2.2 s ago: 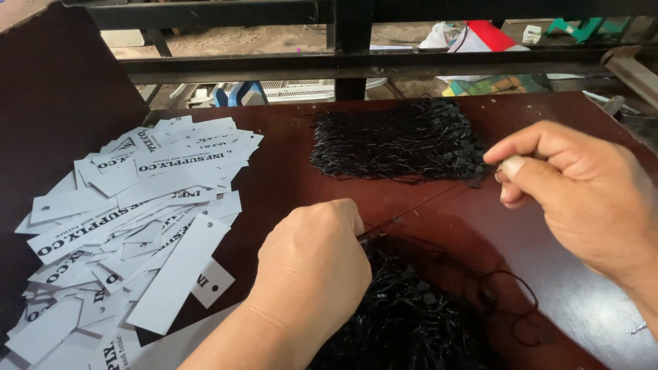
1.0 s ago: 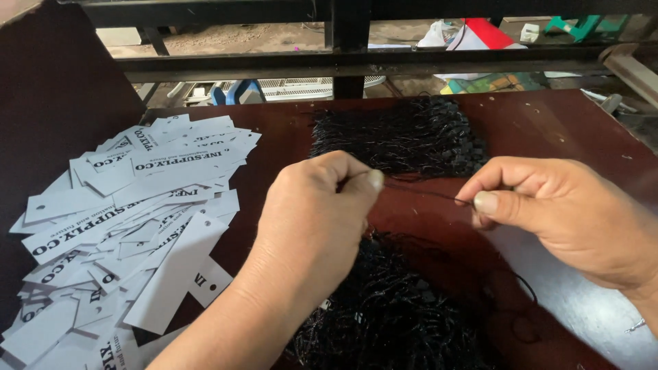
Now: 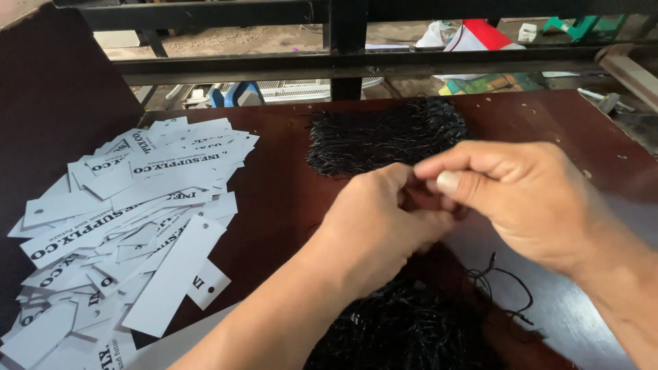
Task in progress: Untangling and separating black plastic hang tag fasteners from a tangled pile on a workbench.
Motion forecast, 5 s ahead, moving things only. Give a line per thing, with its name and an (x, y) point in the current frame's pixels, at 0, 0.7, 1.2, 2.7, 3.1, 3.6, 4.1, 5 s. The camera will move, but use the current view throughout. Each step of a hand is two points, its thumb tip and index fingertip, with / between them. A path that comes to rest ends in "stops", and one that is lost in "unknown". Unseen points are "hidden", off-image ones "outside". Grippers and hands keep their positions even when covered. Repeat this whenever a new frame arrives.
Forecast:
black hang tag fastener: (424, 187) (396, 174) (391, 174) hidden hidden hidden hidden hidden
tangled pile of black fasteners: (391, 324) (391, 324) (391, 324) (384, 301) (380, 297) (385, 294) (393, 296) (395, 309)
left hand: (450, 220)/(443, 207) (313, 167)/(309, 185) (315, 166)/(314, 179) (352, 230)/(349, 235) (353, 243)/(352, 232) (342, 248)/(335, 248) (386, 229)/(370, 239) (387, 241)/(396, 229)
right hand: (438, 181)/(417, 173) (475, 167)/(476, 173) (469, 161)/(464, 166) (418, 236)/(423, 243) (416, 250)/(403, 235) (416, 246)/(405, 239) (421, 218)/(417, 206) (388, 256)/(399, 256)

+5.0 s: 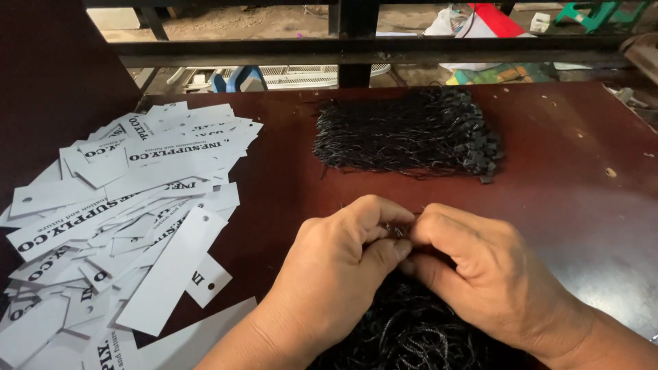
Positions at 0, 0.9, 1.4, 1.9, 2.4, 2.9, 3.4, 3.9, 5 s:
black hang tag fastener: (401, 232) (422, 218) (425, 216) (463, 189) (456, 185) (468, 179) (575, 118) (458, 211) (413, 160)
tangled pile of black fasteners: (411, 319) (419, 317) (419, 317) (399, 301) stops
left hand: (401, 243)/(412, 230) (398, 248)/(395, 257) (390, 242)/(394, 244) (446, 214)/(436, 245) (399, 199)/(383, 227) (492, 224)/(487, 201) (374, 230)/(374, 251) (490, 243)/(466, 181) (316, 158)/(317, 174)
right hand: (402, 258)/(415, 259) (434, 218)/(438, 212) (447, 208)/(444, 203) (478, 171)/(493, 152) (516, 159)/(528, 152) (472, 177)/(481, 156) (590, 114)/(607, 101) (470, 204)/(468, 194) (504, 149)/(504, 148)

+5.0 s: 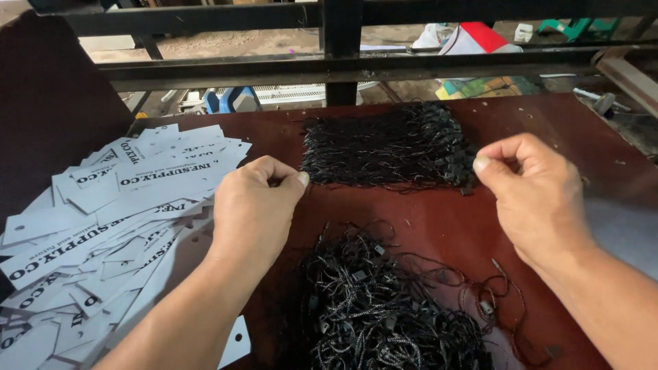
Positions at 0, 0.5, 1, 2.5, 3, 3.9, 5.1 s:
black hang tag fastener: hidden hidden hidden hidden hidden (420, 221) (427, 207)
tangled pile of black fasteners: (382, 310) (382, 310) (382, 310) (382, 310) (385, 321) (373, 321) (373, 321)
left hand: (300, 178)/(301, 194) (294, 181)/(299, 194) (297, 168)/(300, 181) (363, 236)/(339, 256) (358, 249)/(335, 266) (445, 249)/(431, 246) (444, 249)/(430, 264)
right hand: (480, 163)/(479, 162) (490, 165)/(486, 166) (477, 160)/(472, 162) (421, 298)/(414, 287) (428, 284)/(418, 284) (435, 209)/(416, 211) (439, 192)/(437, 183)

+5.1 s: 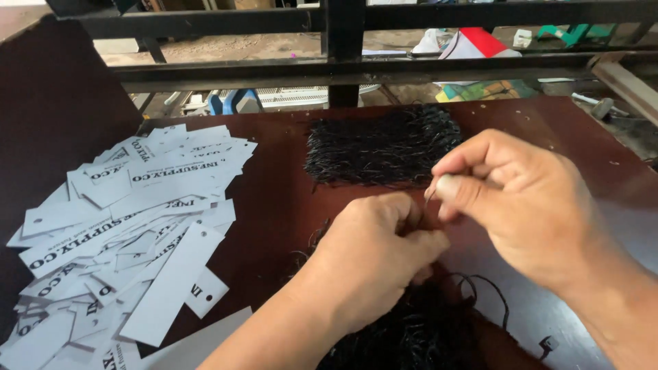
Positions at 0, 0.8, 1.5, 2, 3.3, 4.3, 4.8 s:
black hang tag fastener: (427, 201) (396, 159) (392, 168) hidden hidden hidden hidden
tangled pile of black fasteners: (403, 329) (403, 329) (403, 329) (403, 329) (381, 312) (389, 310) (380, 297)
left hand: (443, 240)/(429, 254) (307, 159)/(311, 170) (306, 168)/(317, 175) (348, 193)/(332, 214) (364, 233)/(349, 220) (329, 251)/(357, 236) (394, 229)/(361, 171)
right hand: (438, 187)/(436, 179) (481, 153)/(480, 153) (465, 155)/(463, 151) (477, 165)/(472, 156) (395, 264)/(398, 270) (467, 219)/(469, 208) (449, 220)/(443, 214)

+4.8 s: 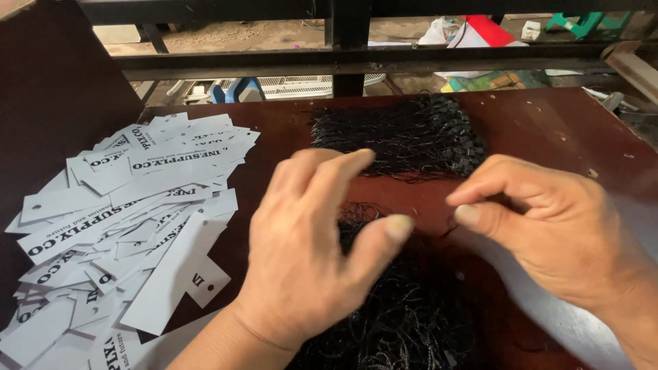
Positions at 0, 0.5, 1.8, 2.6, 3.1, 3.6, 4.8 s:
black hang tag fastener: (446, 228) (446, 187) (415, 160) (396, 156) hidden hidden hidden
tangled pile of black fasteners: (396, 306) (396, 306) (396, 306) (396, 306) (396, 306) (383, 291) (377, 287)
left hand: (403, 218)/(367, 158) (425, 192)/(416, 246) (323, 162)/(321, 178) (316, 156)/(319, 164) (298, 169)/(301, 158) (358, 236)/(339, 226) (330, 214)/(334, 197)
right hand: (457, 212)/(452, 206) (467, 172)/(469, 173) (510, 153)/(505, 157) (473, 144)/(471, 146) (493, 154)/(484, 150) (422, 239)/(413, 234) (448, 227)/(441, 224)

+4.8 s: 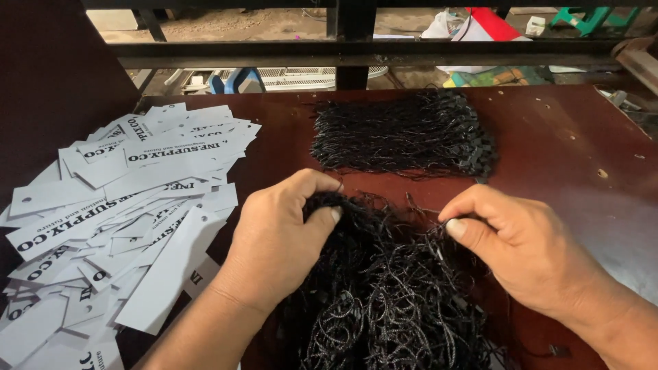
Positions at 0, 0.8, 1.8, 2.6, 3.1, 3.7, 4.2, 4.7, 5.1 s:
black hang tag fastener: hidden (440, 225) (452, 205) (450, 180) (407, 167) (405, 150) (484, 187) (400, 173) (406, 151)
tangled pile of black fasteners: (382, 290) (383, 290) (412, 301) (392, 289) stops
left hand: (333, 212)/(337, 194) (341, 201)/(346, 199) (431, 275)/(385, 255) (373, 182)/(388, 201) (311, 154)/(321, 168) (310, 142)/(314, 153) (477, 157)/(464, 175) (305, 159)/(308, 173) (315, 144)/(307, 165)
right hand: (454, 227)/(447, 223) (457, 228)/(445, 219) (498, 188)/(489, 178) (529, 161)/(520, 150) (487, 170)/(483, 160) (500, 147)/(482, 138) (450, 224)/(435, 156) (500, 176)/(475, 176) (499, 146)/(498, 153)

